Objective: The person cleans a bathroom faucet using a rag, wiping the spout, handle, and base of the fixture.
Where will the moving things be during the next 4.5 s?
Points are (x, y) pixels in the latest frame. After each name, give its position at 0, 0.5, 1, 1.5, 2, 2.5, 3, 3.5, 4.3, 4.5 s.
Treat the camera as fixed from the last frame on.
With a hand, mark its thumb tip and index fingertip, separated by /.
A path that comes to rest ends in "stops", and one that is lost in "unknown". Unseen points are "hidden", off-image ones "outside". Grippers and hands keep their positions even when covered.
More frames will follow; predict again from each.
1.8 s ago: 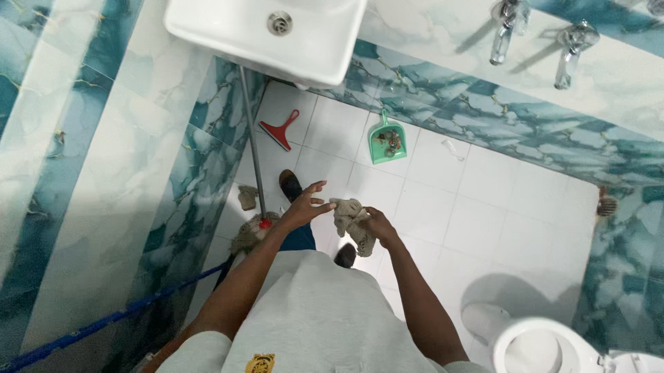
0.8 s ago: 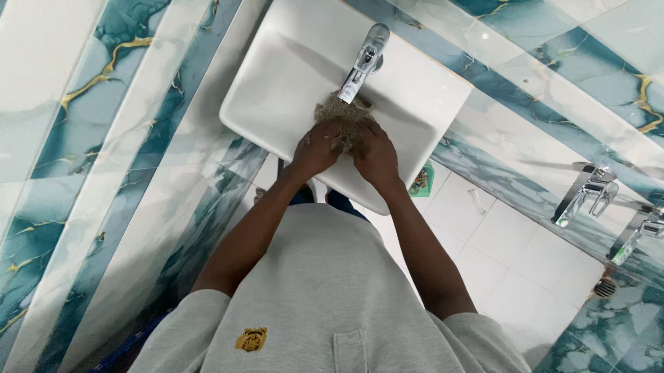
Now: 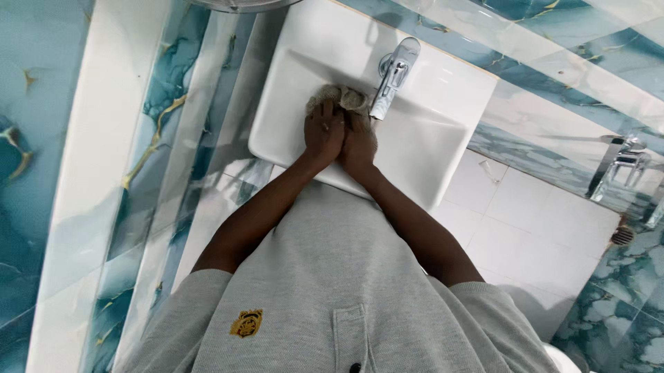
beige knitted rag: (340, 99) (356, 99) (401, 120) (344, 103) (328, 97) (306, 32) (337, 35) (342, 33) (347, 29) (351, 25)
left hand: (340, 115)/(335, 108) (360, 117)/(356, 102) (391, 136)/(388, 121) (351, 130)/(349, 111) (327, 114)/(320, 111) (304, 74)/(306, 46) (299, 47)/(306, 34) (309, 60)/(307, 46) (315, 55)/(318, 37) (307, 30)/(314, 36)
right hand: (335, 133)/(342, 110) (363, 139)/(361, 119) (387, 158)/(389, 139) (366, 143)/(356, 117) (329, 133)/(329, 111) (321, 83)/(318, 54) (307, 73)/(312, 33) (316, 85)/(320, 48) (323, 72)/(328, 35) (319, 54)/(329, 16)

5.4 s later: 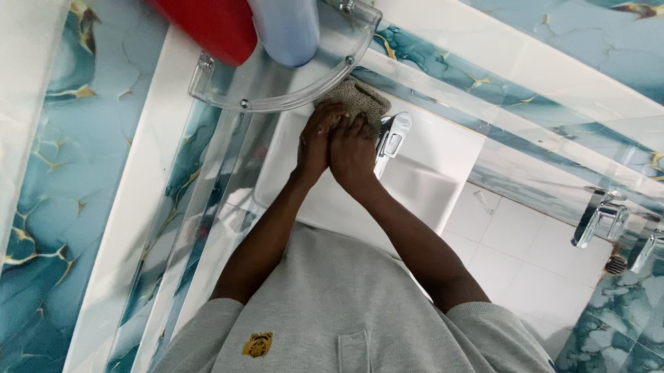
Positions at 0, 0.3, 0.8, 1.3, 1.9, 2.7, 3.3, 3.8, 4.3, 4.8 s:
beige knitted rag: (358, 100) (335, 98) (361, 100) (363, 96) (343, 86) (368, 96) (330, 127) (423, 205) (436, 129) (465, 148)
left hand: (332, 120)/(342, 111) (285, 101)/(290, 89) (335, 126)/(341, 114) (334, 117)/(339, 106) (310, 107)/(312, 94) (338, 120)/(344, 105) (318, 166)/(316, 153) (419, 213)/(415, 192) (424, 166)/(421, 142) (458, 192)/(456, 161)
right hand: (339, 143)/(349, 115) (302, 115)/(307, 97) (336, 151)/(349, 119) (332, 148)/(346, 108) (314, 129)/(321, 99) (330, 141)/(351, 107) (330, 177)/(326, 151) (431, 225)/(430, 200) (432, 163)/(433, 143) (459, 186)/(467, 165)

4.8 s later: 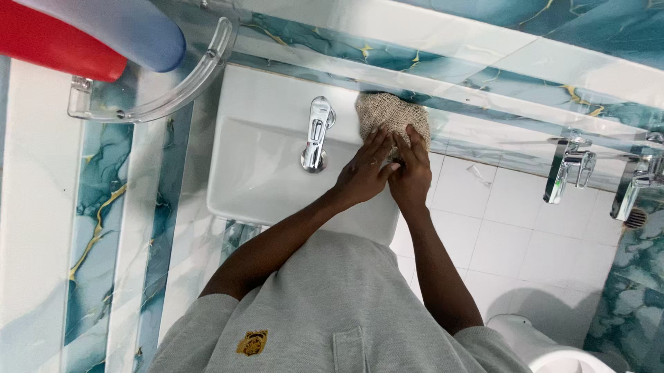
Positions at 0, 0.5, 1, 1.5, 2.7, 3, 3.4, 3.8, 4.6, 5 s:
beige knitted rag: (391, 118) (382, 109) (359, 105) (360, 106) (395, 176) (390, 165) (380, 202) (386, 164) (386, 166) (371, 168)
left hand: (396, 164)/(390, 134) (403, 162)/(382, 122) (381, 150)/(355, 119) (358, 141)/(350, 118) (378, 201)/(388, 190) (378, 185)/(383, 170) (360, 217)/(368, 204) (381, 186)/(384, 171) (377, 188)/(379, 173) (358, 181)/(357, 169)
right hand: (393, 157)/(394, 134) (391, 149)/(386, 123) (371, 140)/(362, 116) (364, 140)/(358, 118) (391, 213)/(391, 191) (385, 190)/(384, 175) (375, 232)/(370, 211) (387, 193)/(384, 174) (384, 197)/(384, 177) (359, 191)/(358, 170)

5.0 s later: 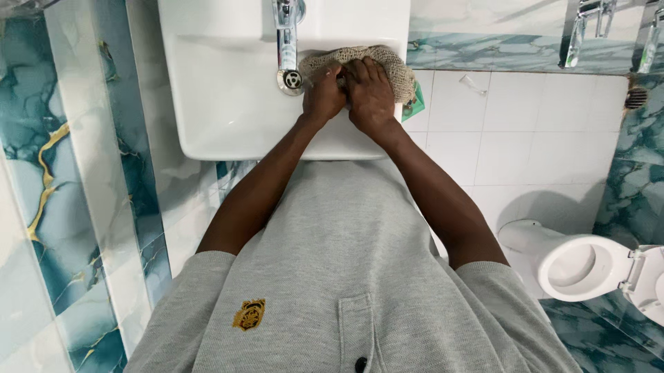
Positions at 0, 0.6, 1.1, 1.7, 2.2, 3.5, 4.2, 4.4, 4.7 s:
beige knitted rag: (361, 64) (335, 83) (369, 122) (363, 129) (384, 108) (394, 101) (324, 150) (324, 152) (285, 145)
left hand: (349, 86)/(344, 73) (314, 107)/(315, 87) (353, 142)/(354, 133) (354, 155)/(351, 140) (384, 142)/(387, 120) (405, 137)/(410, 121) (325, 183)/(331, 176) (335, 190)/(334, 177) (313, 177)/(302, 165)
right hand: (352, 95)/(346, 68) (334, 112)/(322, 88) (369, 152)/(366, 133) (361, 160)/(364, 141) (399, 144)/(397, 115) (410, 143)/(415, 107) (348, 181)/(333, 162) (345, 184)/(335, 166) (321, 172)/(303, 156)

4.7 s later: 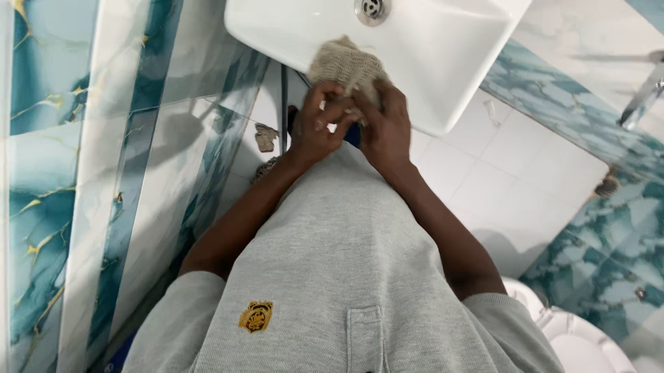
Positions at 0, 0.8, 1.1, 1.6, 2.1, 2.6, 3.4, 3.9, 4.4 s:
beige knitted rag: (345, 70) (419, 24) outside outside outside outside outside outside outside
left hand: (359, 119)/(354, 101) (416, 76)/(425, 53) (372, 43)/(377, 4) (365, 44)/(367, 12) outside outside outside outside outside
right hand: (366, 119)/(359, 92) (427, 79)/(429, 42) (374, 40)/(377, 5) (375, 40)/(376, 2) outside outside outside outside outside

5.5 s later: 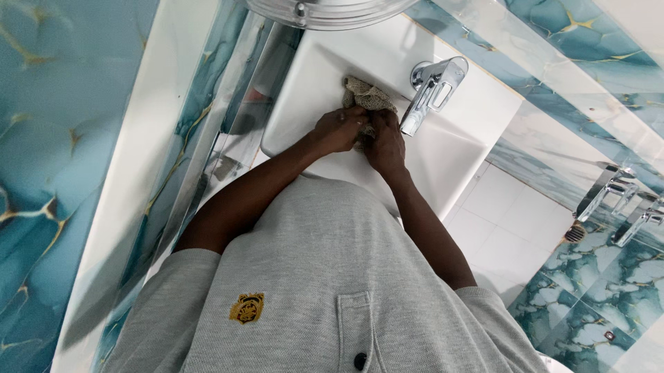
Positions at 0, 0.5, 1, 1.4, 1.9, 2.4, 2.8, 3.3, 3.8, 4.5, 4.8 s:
beige knitted rag: (366, 99) (307, 109) (300, 75) (302, 96) (307, 64) (298, 88) (288, 118) (285, 136) (344, 194) (382, 213) (334, 189)
left hand: (355, 137)/(363, 123) (304, 153)/(302, 151) (295, 103)/(302, 92) (290, 127)/(296, 116) (300, 98)/(304, 81) (289, 119)/(293, 104) (281, 146)/(281, 135) (276, 169)/(275, 157) (339, 211)/(341, 203) (376, 234)/(373, 227) (335, 208)/(327, 202)
right hand: (365, 138)/(367, 115) (314, 157)/(304, 134) (307, 113)/(295, 90) (303, 135)/(293, 108) (312, 102)/(310, 71) (303, 122)/(297, 97) (289, 151)/(280, 127) (292, 174)/(277, 152) (352, 223)/(347, 206) (391, 242)/(377, 233) (344, 216)/(327, 210)

